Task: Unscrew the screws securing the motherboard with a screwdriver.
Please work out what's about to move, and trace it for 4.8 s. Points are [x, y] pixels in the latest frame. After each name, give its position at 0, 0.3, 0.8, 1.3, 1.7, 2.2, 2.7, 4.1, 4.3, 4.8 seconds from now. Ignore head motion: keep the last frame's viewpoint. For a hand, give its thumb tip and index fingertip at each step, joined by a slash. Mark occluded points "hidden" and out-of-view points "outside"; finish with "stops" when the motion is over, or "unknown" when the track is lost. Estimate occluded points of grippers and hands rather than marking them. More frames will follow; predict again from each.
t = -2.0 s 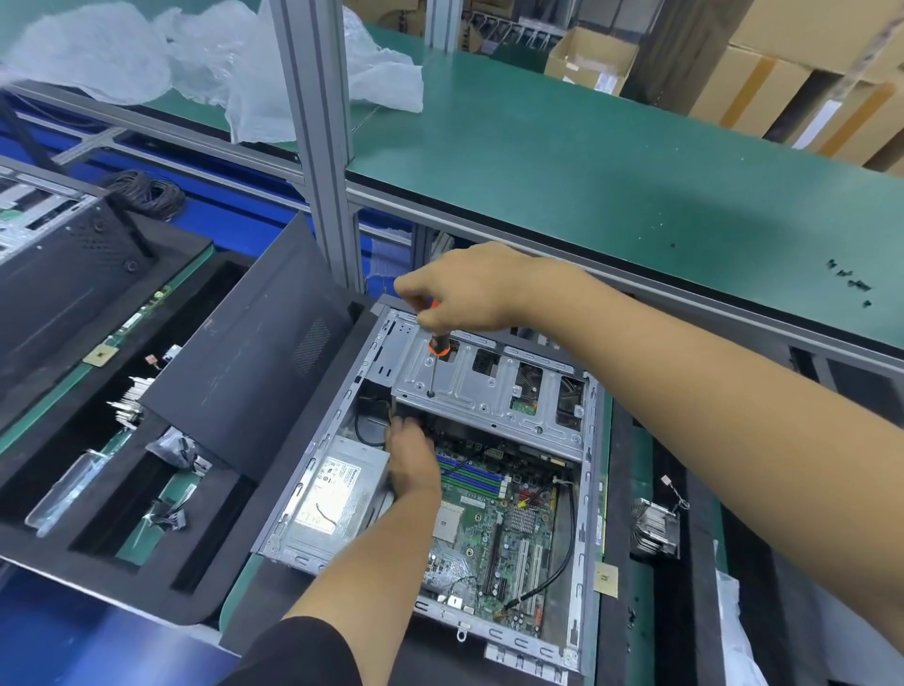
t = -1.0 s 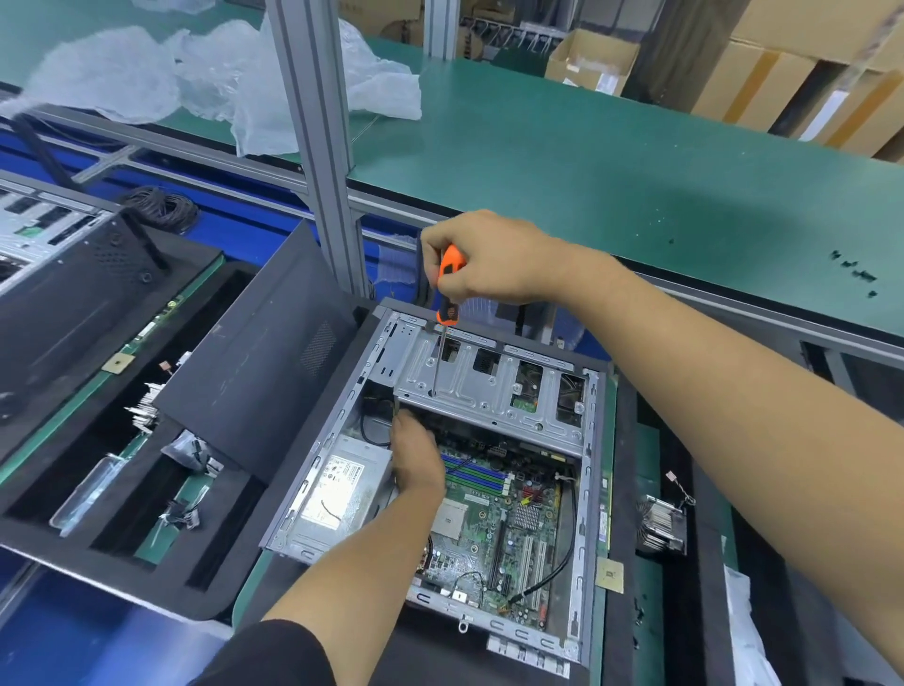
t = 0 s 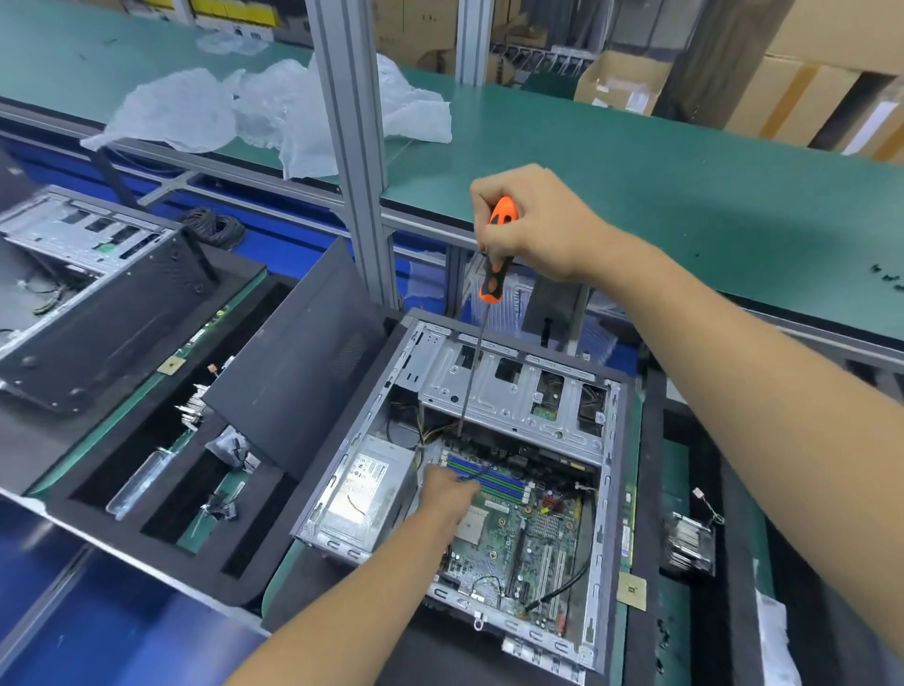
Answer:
orange and black long screwdriver: [489, 300] [459, 353] [448, 380] [441, 374] [440, 374] [434, 375] [445, 366] [879, 400] [830, 340] [571, 323]
left hand: [474, 491]/[459, 482] [473, 496]/[443, 463] [471, 492]/[427, 465] [464, 495]/[434, 466] [463, 494]/[431, 470] [466, 493]/[434, 476] [445, 467]/[437, 464] [724, 595]/[713, 595] [673, 526]/[610, 535] [501, 456]/[493, 447]
right hand: [491, 253]/[491, 247] [455, 318]/[465, 307] [442, 350]/[454, 338] [431, 340]/[446, 330] [429, 338]/[443, 329] [417, 330]/[433, 330] [430, 324]/[455, 326] outside [863, 215]/[903, 272] [574, 225]/[616, 258]

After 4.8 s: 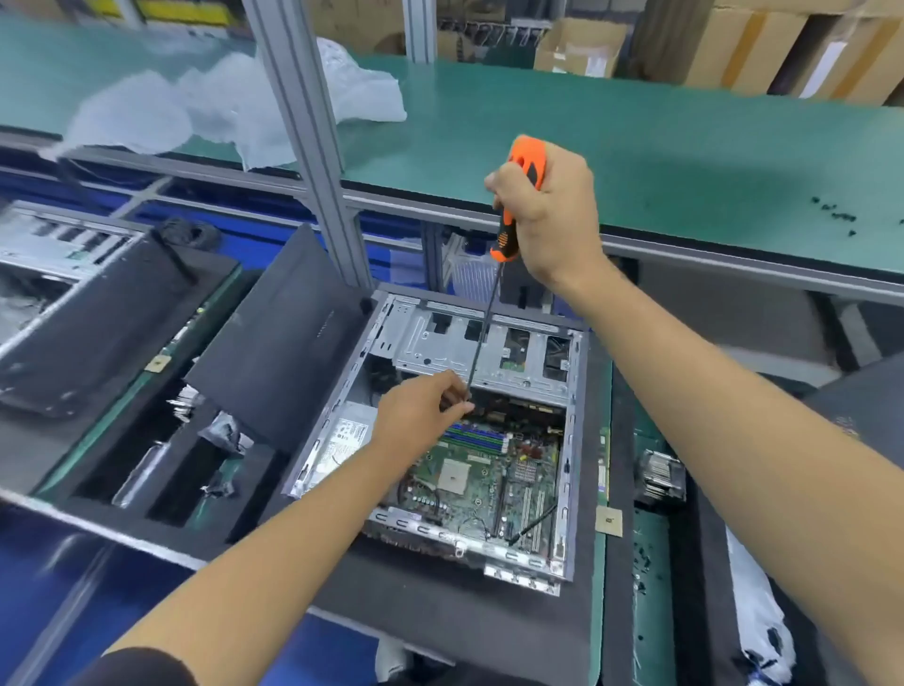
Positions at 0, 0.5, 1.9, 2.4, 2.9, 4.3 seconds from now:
orange and black long screwdriver: [501, 260] [435, 323] [401, 318] [399, 317] [401, 317] [396, 347]
left hand: [470, 405]/[462, 398] [416, 414]/[417, 412] [415, 425]/[414, 423] unknown
right hand: [492, 170]/[532, 195] [425, 280]/[445, 281] [383, 277]/[400, 275] [379, 276]/[397, 276] [380, 276]/[396, 275] [408, 329]/[390, 339]

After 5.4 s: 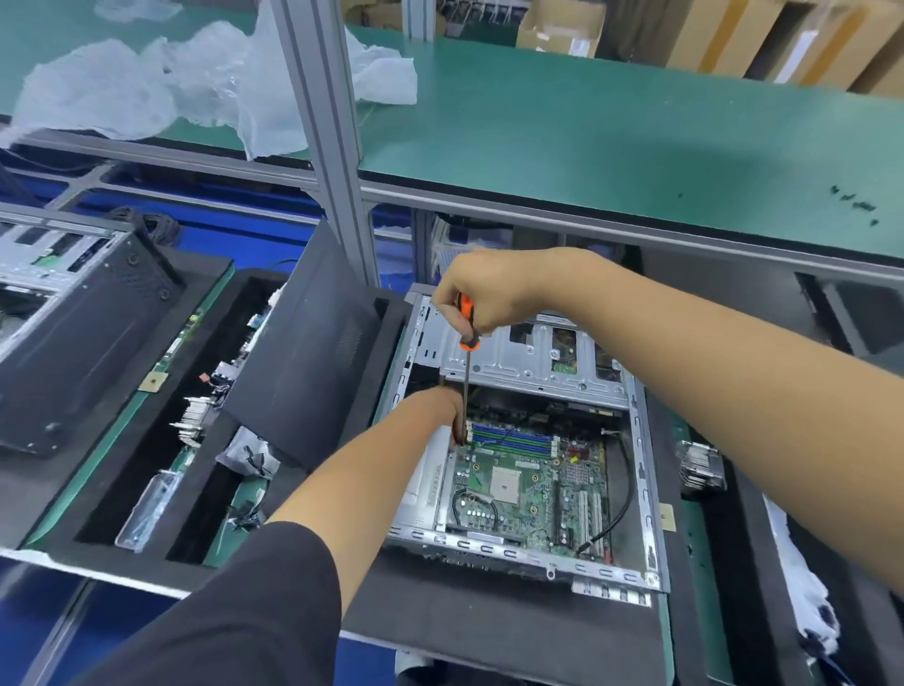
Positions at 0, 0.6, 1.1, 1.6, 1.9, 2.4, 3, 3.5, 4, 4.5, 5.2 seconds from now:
orange and black long screwdriver: [469, 348] [468, 352] [485, 357] [482, 357] [480, 353] [476, 358] [482, 351] [482, 349] [478, 350] [485, 345] [485, 353]
right hand: [484, 321]/[471, 337] [477, 319]/[472, 341] [477, 319]/[486, 323] [465, 314]/[480, 317] [457, 315]/[469, 305] [456, 338]/[469, 321] [460, 307]/[483, 305] [459, 305]/[482, 303] [453, 301]/[475, 305] [455, 294]/[470, 295] [496, 317]/[466, 322]

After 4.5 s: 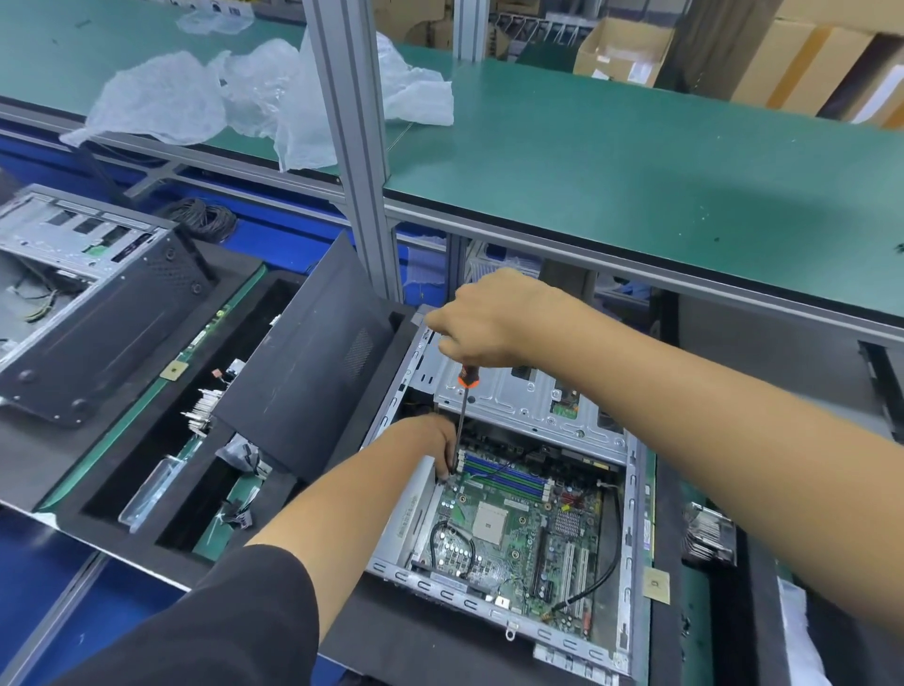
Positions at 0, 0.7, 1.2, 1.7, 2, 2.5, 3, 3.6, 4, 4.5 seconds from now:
right hand: [443, 330]/[459, 331] [480, 358]/[447, 361] [503, 363]/[480, 387] [490, 356]/[471, 382] [467, 353]/[470, 340] [475, 364]/[464, 354] [466, 343]/[474, 338] [485, 358]/[455, 351] [483, 356]/[456, 347] [496, 351]/[472, 345]

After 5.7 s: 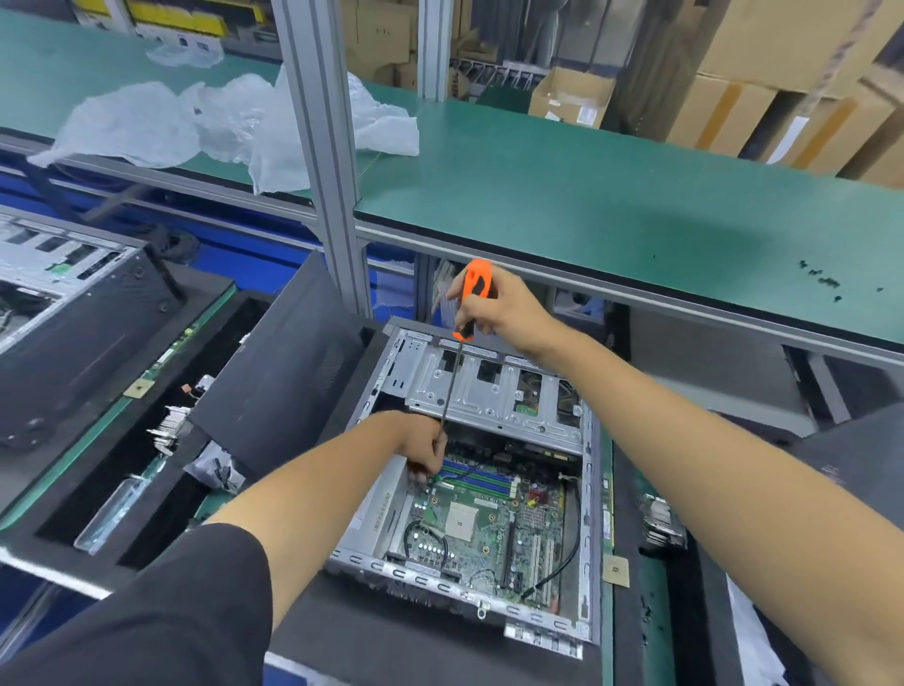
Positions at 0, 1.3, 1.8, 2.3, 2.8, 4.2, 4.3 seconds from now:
orange and black long screwdriver: [462, 338] [707, 489] [714, 564] [712, 588] [718, 638] [501, 373] [487, 383]
left hand: [427, 467]/[435, 463] [634, 475]/[634, 478] [677, 520]/[671, 487] [672, 549]/[681, 520] [667, 540]/[669, 525] [497, 431]/[483, 433] [479, 438]/[467, 438]
right hand: [466, 311]/[456, 300] [691, 423]/[709, 427] [682, 500]/[684, 511] [671, 525]/[678, 546] [681, 579]/[685, 590] [496, 342]/[496, 347] [484, 344]/[486, 341]

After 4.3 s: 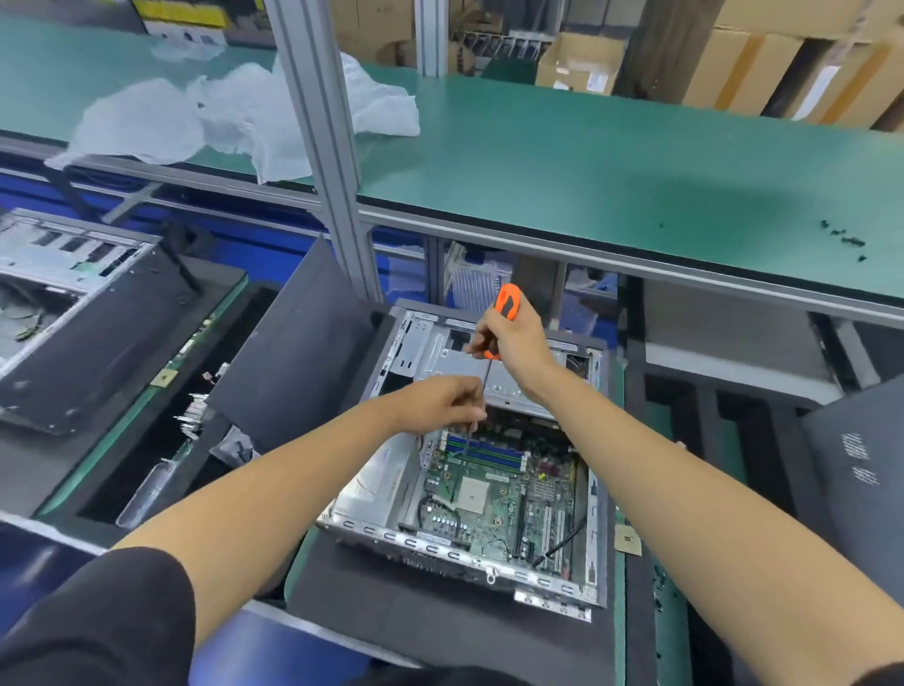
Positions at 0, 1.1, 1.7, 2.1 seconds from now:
orange and black long screwdriver: [490, 359] [432, 378] [427, 392] [427, 392]
left hand: [485, 414]/[474, 414] [433, 462]/[428, 451] [432, 478]/[420, 468] [432, 477]/[420, 468]
right hand: [486, 320]/[488, 317] [420, 336]/[425, 340] [410, 356]/[423, 356] [409, 355]/[422, 358]

